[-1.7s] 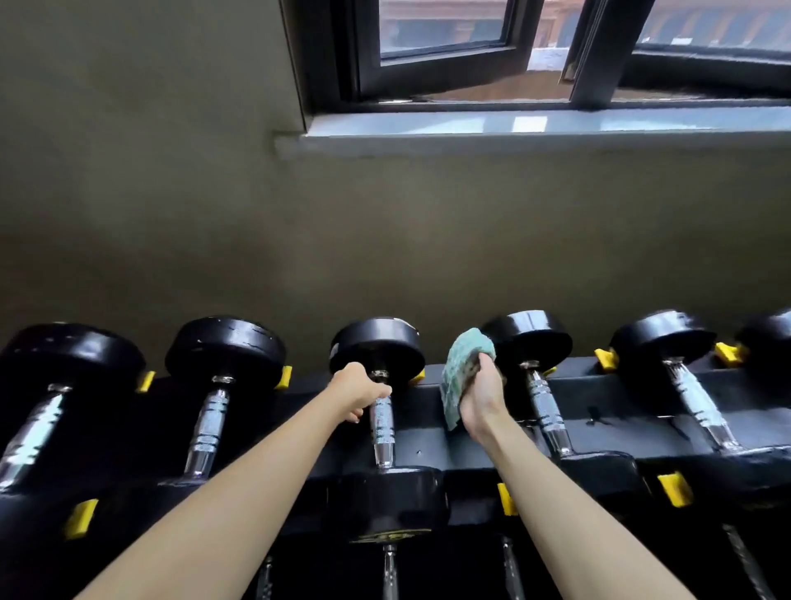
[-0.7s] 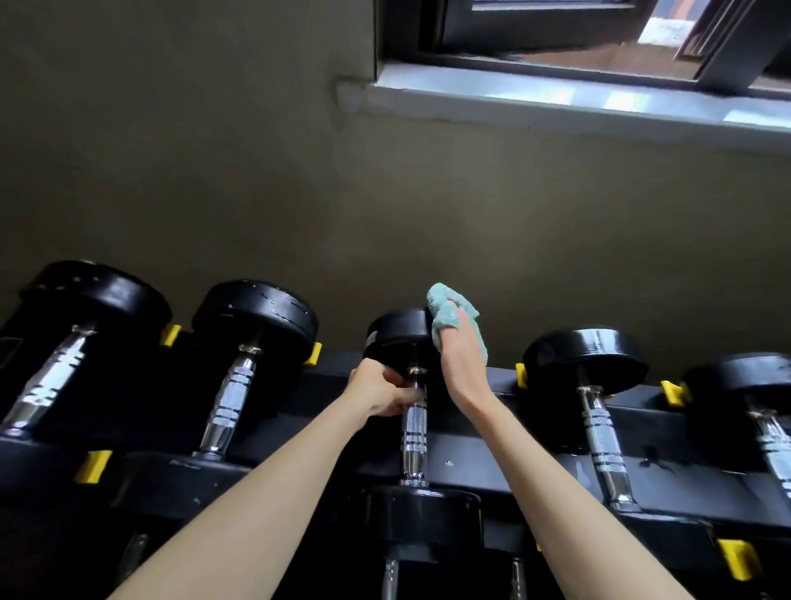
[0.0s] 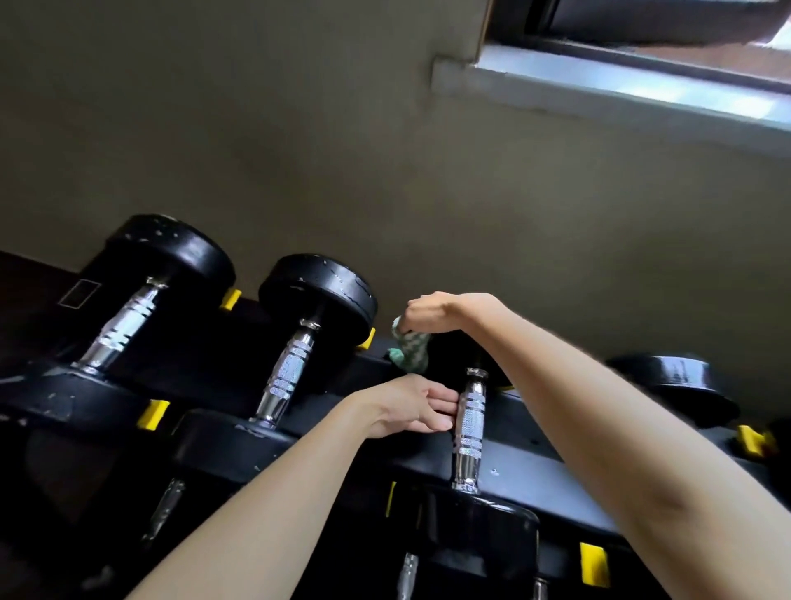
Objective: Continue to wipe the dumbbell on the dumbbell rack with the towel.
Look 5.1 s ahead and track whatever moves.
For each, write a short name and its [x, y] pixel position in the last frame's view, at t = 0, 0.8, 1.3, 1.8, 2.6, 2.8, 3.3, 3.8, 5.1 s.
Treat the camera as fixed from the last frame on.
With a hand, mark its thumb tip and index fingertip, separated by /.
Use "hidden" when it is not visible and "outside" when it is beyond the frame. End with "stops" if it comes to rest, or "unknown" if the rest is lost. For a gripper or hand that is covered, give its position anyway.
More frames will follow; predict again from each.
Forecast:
green patterned towel: [410, 348] [477, 341] [528, 355] [563, 395] [562, 332] [539, 306] [483, 317] [465, 395] [473, 471]
left hand: [442, 429]/[460, 401] [418, 361]/[430, 362] [451, 371]/[478, 326] [510, 368]/[496, 360] [553, 296]/[534, 274] [508, 268]/[516, 236] [466, 303]/[454, 315] [438, 371]/[448, 366] [448, 471]/[442, 468]
right hand: [406, 321]/[419, 327] [513, 341]/[478, 349] [558, 353]/[532, 362] [577, 385]/[568, 381] [651, 344]/[616, 321] [566, 311]/[580, 299] [507, 323]/[499, 314] [501, 397]/[496, 381] [492, 481]/[485, 492]

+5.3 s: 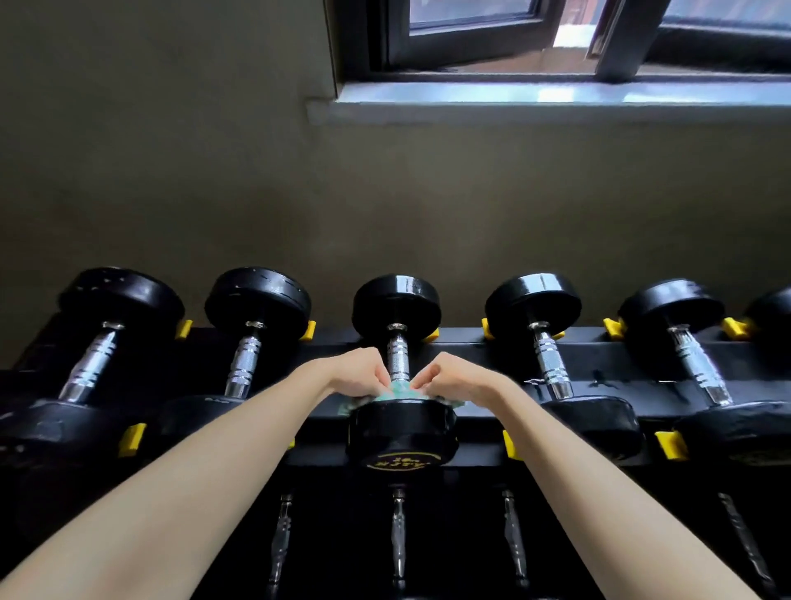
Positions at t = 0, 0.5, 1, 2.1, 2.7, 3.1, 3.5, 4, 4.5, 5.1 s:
green patterned towel: [400, 391] [396, 400] [377, 501] [412, 314] [397, 318] [389, 359] [373, 394] [286, 408] [303, 422] [279, 441]
left hand: [380, 395]/[368, 390] [379, 393]/[358, 403] [360, 475]/[342, 484] [377, 309]/[369, 296] [351, 321]/[372, 316] [359, 372]/[364, 365] [337, 409]/[344, 408] [241, 381]/[277, 374] [284, 370]/[314, 379] [234, 370]/[264, 396]
right hand: [425, 393]/[408, 400] [412, 391]/[404, 389] [408, 467]/[401, 465] [425, 344]/[422, 323] [435, 325]/[424, 316] [414, 358]/[423, 353] [413, 394]/[421, 381] [316, 434]/[305, 452] [321, 449]/[303, 440] [282, 459]/[274, 445]

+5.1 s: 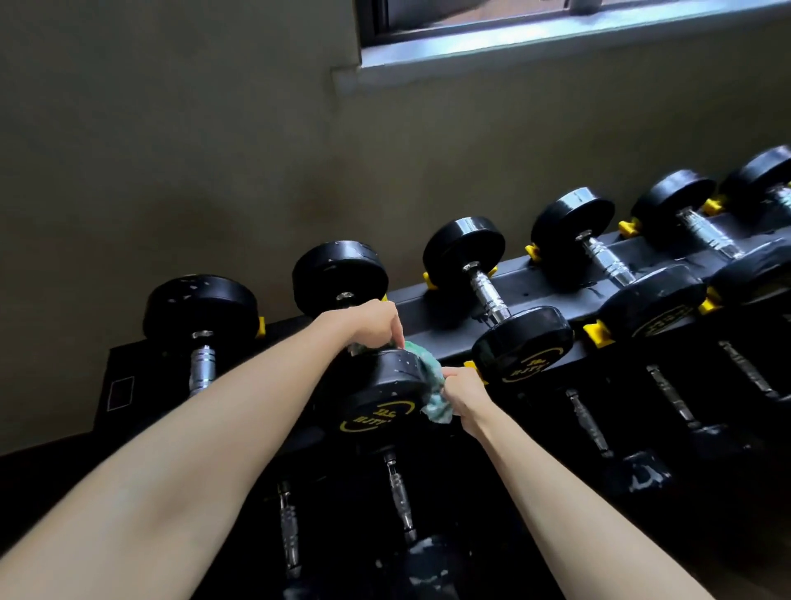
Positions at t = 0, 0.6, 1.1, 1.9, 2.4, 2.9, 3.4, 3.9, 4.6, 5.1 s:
green patterned towel: [431, 377] [356, 353] [361, 380] [294, 355] [316, 418] [336, 368] [415, 386] [455, 431] [378, 323] [342, 306]
left hand: [373, 328]/[400, 346] [305, 369]/[335, 359] [305, 407]/[335, 390] [253, 388]/[267, 376] [312, 429]/[326, 405] [310, 395]/[324, 409] [383, 391]/[394, 384] [412, 449]/[421, 455] [363, 315]/[342, 325] [303, 304]/[304, 315]
right hand: [436, 393]/[423, 384] [384, 374]/[379, 391] [388, 391]/[378, 374] [326, 331]/[305, 332] [320, 364]/[303, 381] [372, 331]/[353, 347] [451, 391]/[422, 393] [473, 413]/[460, 408] [413, 299]/[405, 304] [374, 290]/[365, 290]

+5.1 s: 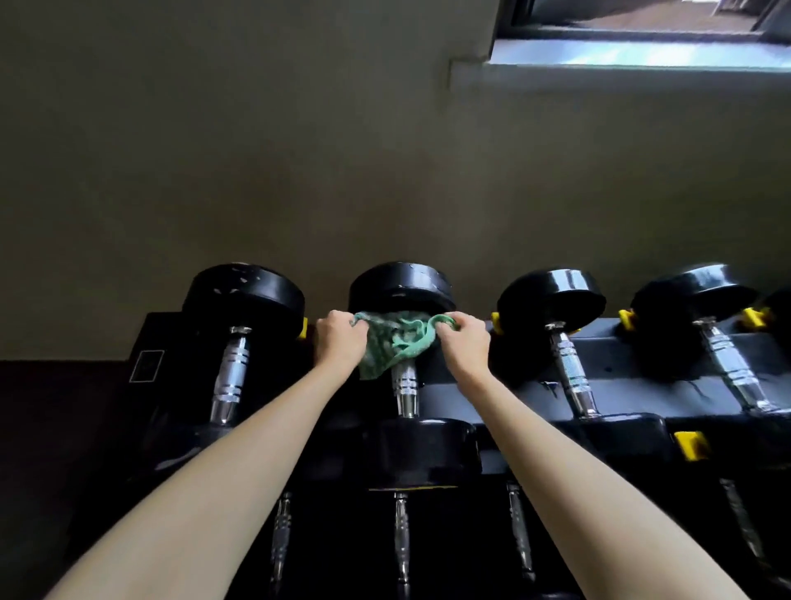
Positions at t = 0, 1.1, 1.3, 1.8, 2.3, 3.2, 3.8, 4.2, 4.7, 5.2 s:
green patterned towel: [398, 338] [404, 398] [410, 400] [422, 411] [447, 493] [497, 408] [516, 319] [466, 317] [456, 321] [424, 267]
left hand: [355, 324]/[355, 341] [384, 406]/[386, 410] [392, 405]/[392, 411] [404, 408]/[389, 416] [428, 476]/[412, 536] [452, 376]/[448, 386] [469, 355]/[446, 365] [344, 289]/[344, 269] [342, 303]/[350, 298] [327, 328]/[344, 307]
right hand: [439, 329]/[428, 324] [424, 398]/[435, 401] [434, 401]/[439, 407] [438, 406]/[437, 413] [461, 480]/[468, 498] [578, 367]/[561, 384] [573, 270]/[513, 283] [496, 289]/[445, 294] [478, 286]/[447, 290] [399, 266]/[389, 265]

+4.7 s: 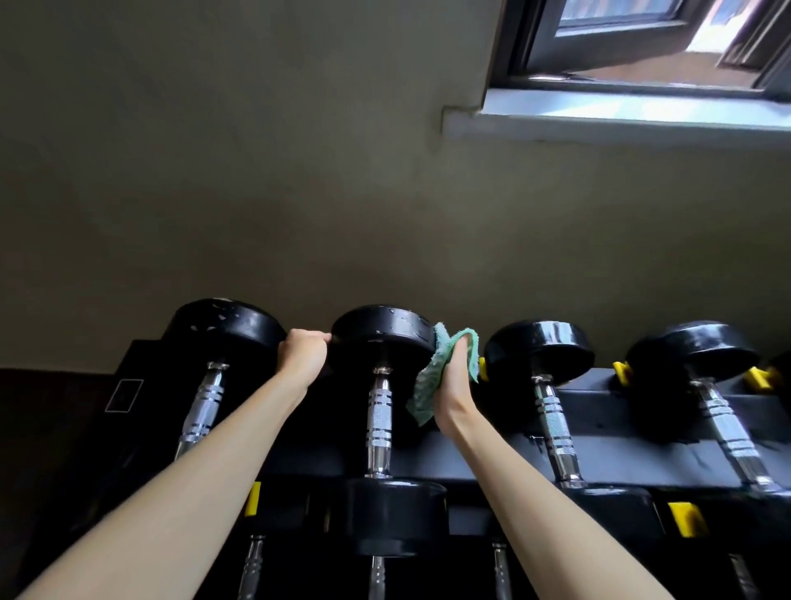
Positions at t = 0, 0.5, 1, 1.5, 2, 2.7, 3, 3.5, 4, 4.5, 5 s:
green patterned towel: [438, 367] [404, 313] [348, 311] [369, 341] [470, 417] [453, 474] [345, 555] [237, 586] [210, 503] [243, 441] [264, 536]
left hand: [322, 343]/[332, 337] [303, 369]/[324, 347] [296, 373]/[320, 351] [319, 372]/[340, 353] [384, 404]/[420, 404] [415, 448]/[368, 440] [298, 535]/[229, 572] [178, 550]/[143, 503] [199, 525]/[218, 505] [119, 438]/[164, 398] [91, 561]/[127, 469]
right hand: [461, 333]/[431, 334] [378, 311]/[370, 308] [336, 320]/[336, 326] [404, 348]/[401, 363] [516, 382]/[514, 388] [583, 379]/[523, 413] [416, 557]/[432, 473] [302, 496]/[325, 528] [286, 408]/[186, 425] [296, 425]/[237, 389] [293, 506]/[260, 520]

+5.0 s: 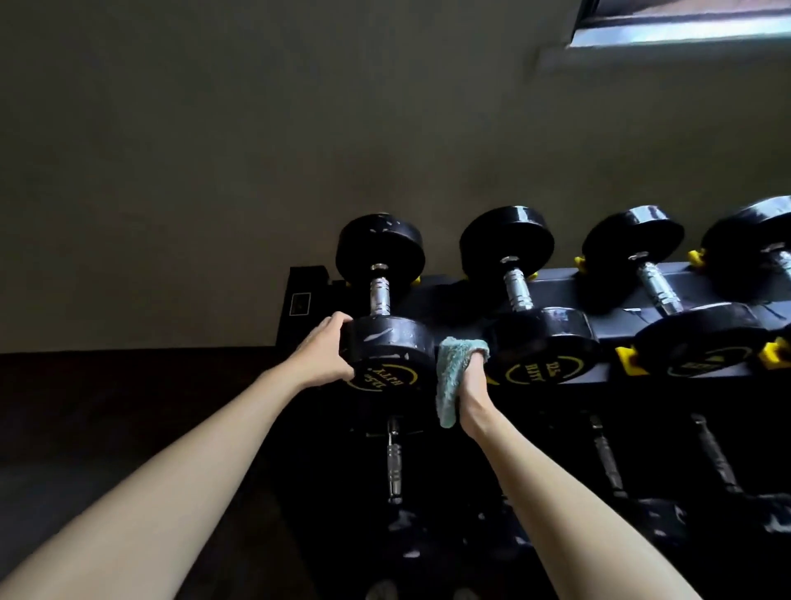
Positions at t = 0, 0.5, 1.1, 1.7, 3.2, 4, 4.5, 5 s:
green patterned towel: [454, 371] [442, 366] [401, 331] [304, 351] [460, 344] [384, 247] [383, 282] [384, 294]
left hand: [352, 378]/[353, 326] [353, 376]/[355, 324] [333, 372]/[332, 307] [265, 359]/[255, 329] [373, 349]/[375, 318] [357, 227]/[359, 212] [352, 263]/[361, 265] [367, 273]/[369, 279]
right hand: [469, 352]/[453, 357] [451, 349]/[426, 339] [378, 316]/[383, 302] [307, 337]/[307, 339] [480, 311]/[461, 316] [415, 238]/[427, 224] [403, 270]/[403, 280] [393, 292]/[388, 298]

